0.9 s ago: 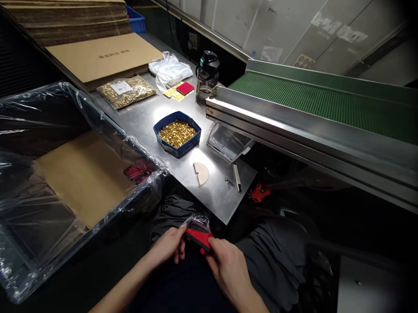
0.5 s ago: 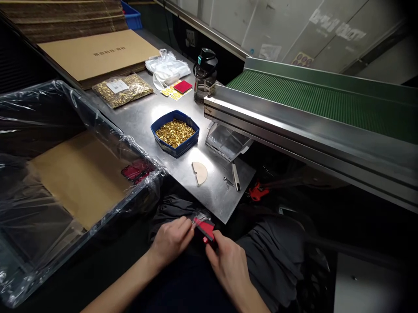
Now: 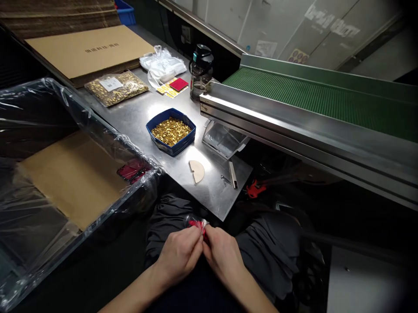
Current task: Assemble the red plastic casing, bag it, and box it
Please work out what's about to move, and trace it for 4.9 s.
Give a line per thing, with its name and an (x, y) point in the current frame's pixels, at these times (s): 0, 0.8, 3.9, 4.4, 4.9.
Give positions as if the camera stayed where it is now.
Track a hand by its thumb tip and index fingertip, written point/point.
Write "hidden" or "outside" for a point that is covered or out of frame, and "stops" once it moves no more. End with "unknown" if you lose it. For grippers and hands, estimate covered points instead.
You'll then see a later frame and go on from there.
red plastic casing in clear bag: (199, 227) (197, 248) hidden hidden hidden
left hand: (200, 239)/(199, 247) (194, 274)/(203, 219) unknown
right hand: (204, 239)/(203, 239) (207, 231)/(201, 250) (166, 136)/(169, 133) (166, 137)/(169, 133) (158, 128)/(160, 130)

